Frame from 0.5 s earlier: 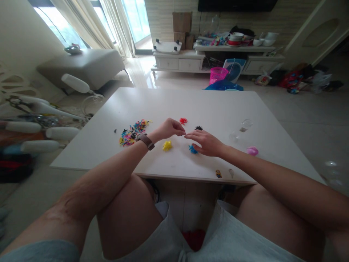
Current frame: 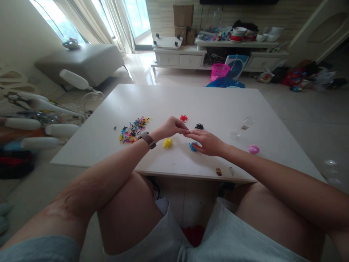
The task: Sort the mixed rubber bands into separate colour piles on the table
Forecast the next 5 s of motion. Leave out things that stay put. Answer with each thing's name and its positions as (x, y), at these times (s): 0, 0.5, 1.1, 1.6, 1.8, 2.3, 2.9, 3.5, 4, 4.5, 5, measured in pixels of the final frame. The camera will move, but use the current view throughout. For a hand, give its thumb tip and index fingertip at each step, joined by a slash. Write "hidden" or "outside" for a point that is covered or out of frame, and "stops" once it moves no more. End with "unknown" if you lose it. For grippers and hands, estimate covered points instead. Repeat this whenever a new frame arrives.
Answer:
blue rubber band: (186, 132) (197, 142) (197, 143) hidden hidden hidden hidden hidden hidden hidden hidden
left hand: (189, 133)/(187, 133) (185, 131)/(183, 130) (183, 132)/(182, 133) (176, 130)/(175, 132) (161, 122)/(161, 122) (138, 129)/(135, 127) (137, 129)/(135, 127) (136, 123)/(133, 124) (138, 126)/(135, 125) (138, 129)/(138, 126) (137, 124)/(136, 124)
right hand: (193, 144)/(183, 137) (200, 143)/(198, 146) (200, 144)/(198, 148) (205, 142)/(203, 143) stops

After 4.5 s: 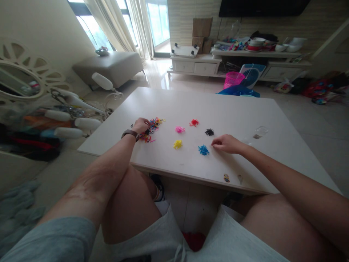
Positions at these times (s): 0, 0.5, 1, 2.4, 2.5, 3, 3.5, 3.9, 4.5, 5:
blue rubber band: hidden hidden hidden (202, 136) (203, 138) (204, 148) hidden hidden hidden hidden
yellow rubber band: hidden hidden hidden (199, 134) (199, 136) (200, 140) (200, 142) (202, 141) (202, 141) (181, 135)
black rubber band: hidden hidden hidden hidden hidden hidden hidden (203, 141) (204, 141) (213, 130)
left hand: (151, 129)/(151, 126) (150, 124)/(149, 124) (151, 123)/(149, 122) (203, 136)/(201, 137) (202, 138)/(201, 139) (201, 141)/(200, 140) (202, 144)/(201, 143) (203, 144)/(202, 143) (206, 141)/(202, 141) (181, 135)/(180, 135)
right hand: (215, 146)/(212, 147) (214, 148)/(211, 149) (215, 151)/(217, 152) (209, 146)/(201, 139) (210, 146)/(202, 142) (209, 153)/(204, 153) (208, 145)/(204, 143) (204, 144)/(203, 145) (205, 142)/(204, 143) (215, 131)/(215, 132)

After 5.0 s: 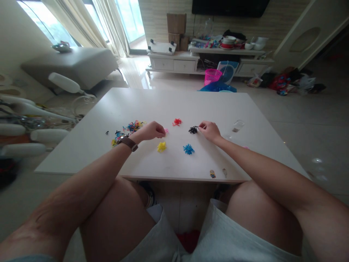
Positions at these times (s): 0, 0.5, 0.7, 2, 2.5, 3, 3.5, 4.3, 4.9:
left hand: (164, 136)/(164, 137) (159, 141)/(159, 143) (158, 141)/(159, 142) (161, 141)/(162, 139) (134, 143)/(133, 141) (132, 145)/(129, 145) (135, 143)/(133, 142) (132, 136)/(133, 135) (133, 140)/(136, 138)

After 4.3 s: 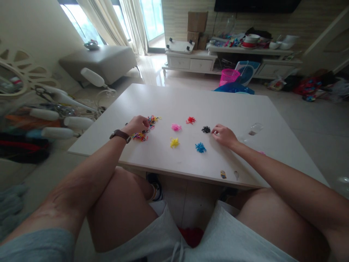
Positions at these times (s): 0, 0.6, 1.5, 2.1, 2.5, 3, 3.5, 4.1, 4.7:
red rubber band: hidden (151, 129) (165, 131) (197, 135) (195, 133) (203, 128) (190, 119) hidden hidden
pink rubber band: hidden hidden hidden hidden hidden (206, 131) (214, 132) (211, 134) (203, 133)
left hand: (147, 130)/(147, 129) (147, 133)/(150, 132) (165, 132)/(166, 131) (201, 141)/(197, 138) (199, 136)/(195, 134) (204, 129)/(203, 129) (193, 122)/(189, 119) (210, 133)/(208, 132) (204, 135)/(203, 134)
right hand: (214, 134)/(212, 135) (214, 134)/(212, 135) (207, 136)/(204, 137) (196, 140)/(198, 139) (197, 137)/(197, 136) (205, 130)/(207, 132) (214, 131)/(215, 133) (212, 133)/(211, 134) (206, 132)/(206, 134)

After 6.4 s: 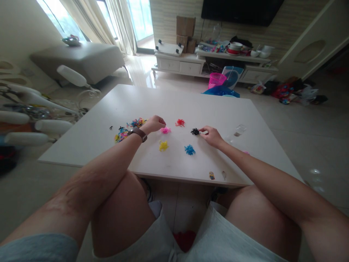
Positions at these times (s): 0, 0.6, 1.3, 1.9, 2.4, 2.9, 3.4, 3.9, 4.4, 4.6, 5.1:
red rubber band: hidden hidden hidden hidden hidden hidden (175, 133) (184, 134) stops
left hand: (165, 128)/(165, 127) (141, 118)/(140, 117) (141, 132)/(139, 130) (141, 130)/(141, 128) (142, 129)/(139, 124) (144, 129)/(142, 125) (176, 135)/(175, 130) (184, 136)/(184, 131) (183, 134)/(182, 131) (182, 136)/(184, 133) (181, 138)/(183, 138)
right hand: (201, 134)/(198, 132) (202, 136)/(198, 134) (202, 138)/(199, 138) (202, 138)/(199, 139) (202, 139)/(199, 139) (201, 137)/(198, 138) (188, 147)/(179, 140) (190, 143)/(182, 139) (191, 143)/(183, 141) (191, 143)/(184, 139) (192, 143)/(185, 138)

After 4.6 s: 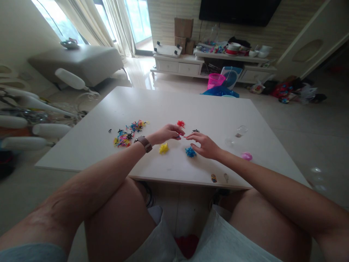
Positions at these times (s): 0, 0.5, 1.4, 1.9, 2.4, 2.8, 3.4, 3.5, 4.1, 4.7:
red rubber band: (183, 135) (184, 137) (183, 136) (177, 125) hidden hidden hidden hidden hidden hidden
blue rubber band: hidden hidden hidden hidden hidden hidden (190, 140) (191, 142) (192, 150) hidden
left hand: (182, 138)/(184, 135) (181, 140)/(184, 140) (184, 135)/(183, 139) (178, 123)/(177, 126) (186, 129)/(189, 131) (190, 140)/(195, 138) (188, 139)/(191, 138) (186, 137)/(189, 136) (186, 136)/(188, 137) (186, 141)/(191, 139)
right hand: (192, 145)/(184, 141) (193, 145)/(186, 140) (193, 144)/(186, 140) (194, 143)/(188, 141) (194, 142)/(189, 140) (191, 143)/(190, 143) (191, 144)/(191, 146) (193, 144)/(192, 146) (193, 151)/(194, 150) (191, 147)/(188, 146)

